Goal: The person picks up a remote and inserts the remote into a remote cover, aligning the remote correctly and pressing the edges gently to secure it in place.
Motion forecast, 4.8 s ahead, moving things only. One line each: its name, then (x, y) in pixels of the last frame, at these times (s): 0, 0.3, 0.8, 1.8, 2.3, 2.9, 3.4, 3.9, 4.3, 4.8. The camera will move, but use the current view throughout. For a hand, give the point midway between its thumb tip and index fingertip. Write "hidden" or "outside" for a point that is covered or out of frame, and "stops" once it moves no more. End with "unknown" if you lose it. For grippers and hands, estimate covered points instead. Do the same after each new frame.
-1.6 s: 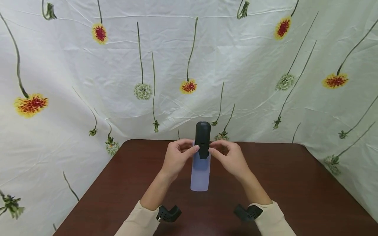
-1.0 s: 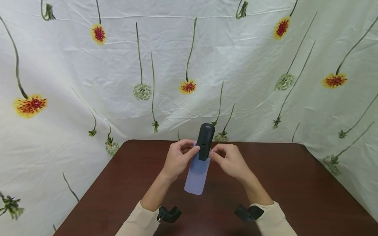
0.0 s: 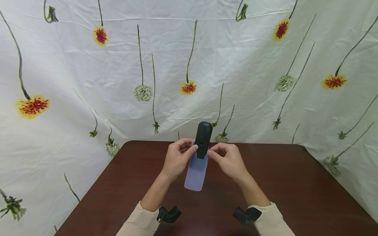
black remote control: (203, 145) (202, 145) (204, 146) (208, 152) (207, 154) (206, 154) (202, 157) stops
translucent pale blue remote cover: (197, 167) (197, 166) (199, 165) (207, 146) (208, 141) (208, 140) (204, 141) (204, 140) (204, 140) (202, 138)

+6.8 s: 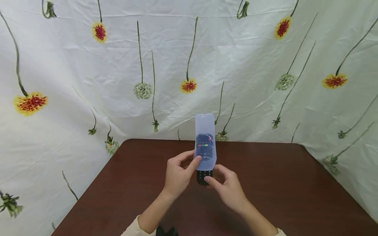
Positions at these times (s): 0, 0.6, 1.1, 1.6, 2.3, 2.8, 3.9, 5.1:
black remote control: (204, 159) (211, 168) (208, 166) (207, 165) (212, 169) (206, 169) (208, 164) (210, 163)
translucent pale blue remote cover: (206, 142) (212, 152) (207, 150) (208, 151) (211, 151) (206, 153) (210, 150) (211, 152)
left hand: (194, 154) (201, 166) (200, 164) (201, 165) (201, 181) (198, 188) (197, 180) (198, 170)
right hand: (197, 172) (201, 182) (200, 180) (205, 167) (211, 169) (206, 173) (199, 178) (201, 176)

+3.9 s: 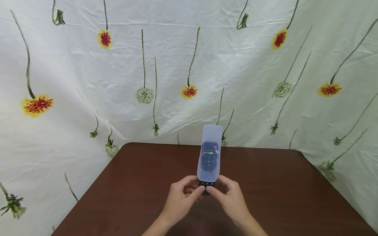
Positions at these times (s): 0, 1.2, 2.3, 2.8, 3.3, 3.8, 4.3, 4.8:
black remote control: (208, 167) (210, 166) (209, 166) (210, 166) (209, 164) (210, 163) (206, 148) (209, 144)
translucent pale blue remote cover: (210, 153) (211, 155) (210, 156) (211, 157) (210, 157) (211, 156) (207, 142) (210, 140)
left hand: (197, 183) (198, 173) (199, 177) (200, 184) (199, 183) (199, 181) (191, 153) (195, 153)
right hand: (199, 181) (201, 179) (208, 176) (208, 179) (207, 181) (203, 179) (200, 166) (201, 162)

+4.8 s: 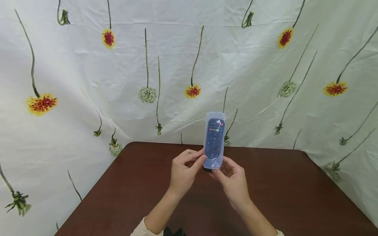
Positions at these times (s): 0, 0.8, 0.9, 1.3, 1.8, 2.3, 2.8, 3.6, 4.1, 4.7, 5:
translucent pale blue remote cover: (214, 140) (216, 137) (216, 138) (219, 138) (217, 138) (216, 139) (210, 143) stops
left hand: (199, 154) (202, 157) (202, 158) (204, 160) (203, 161) (202, 161) (195, 152) (194, 153) (196, 156) stops
right hand: (205, 162) (210, 158) (210, 155) (213, 155) (213, 159) (212, 161) (208, 163) (203, 169) (204, 169) (204, 167) (209, 161)

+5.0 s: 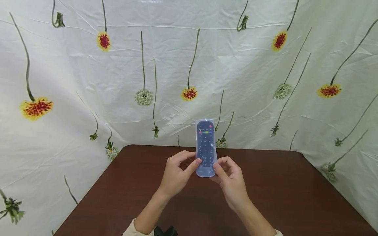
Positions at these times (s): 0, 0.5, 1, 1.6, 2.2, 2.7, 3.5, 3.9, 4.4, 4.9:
black remote control: (206, 148) (214, 142) (212, 144) (212, 144) (213, 143) (213, 143) (211, 143) (205, 147) (201, 153) (201, 162)
translucent pale blue remote cover: (206, 147) (214, 142) (212, 143) (212, 143) (213, 143) (213, 143) (211, 143) (205, 147) (201, 153) (201, 160)
left hand: (194, 157) (202, 168) (200, 168) (198, 168) (198, 167) (198, 165) (197, 160) (192, 159) (191, 161) (192, 166)
right hand: (206, 163) (213, 159) (211, 160) (209, 162) (209, 157) (208, 158) (209, 157) (205, 161) stops

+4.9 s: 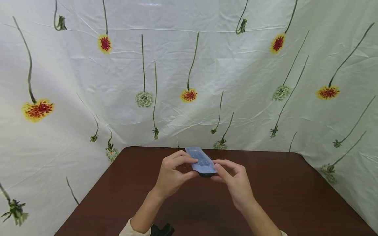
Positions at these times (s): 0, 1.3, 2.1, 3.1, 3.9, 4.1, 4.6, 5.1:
black remote control: (201, 163) (205, 169) (205, 169) (198, 172) (202, 169) stops
translucent pale blue remote cover: (201, 161) (205, 174) (205, 173) (197, 176) (201, 173) stops
left hand: (192, 167) (190, 161) (193, 161) (185, 156) (194, 159) stops
right hand: (205, 163) (201, 157) (202, 158) (196, 159) (199, 158) (200, 157) (204, 162) (204, 165)

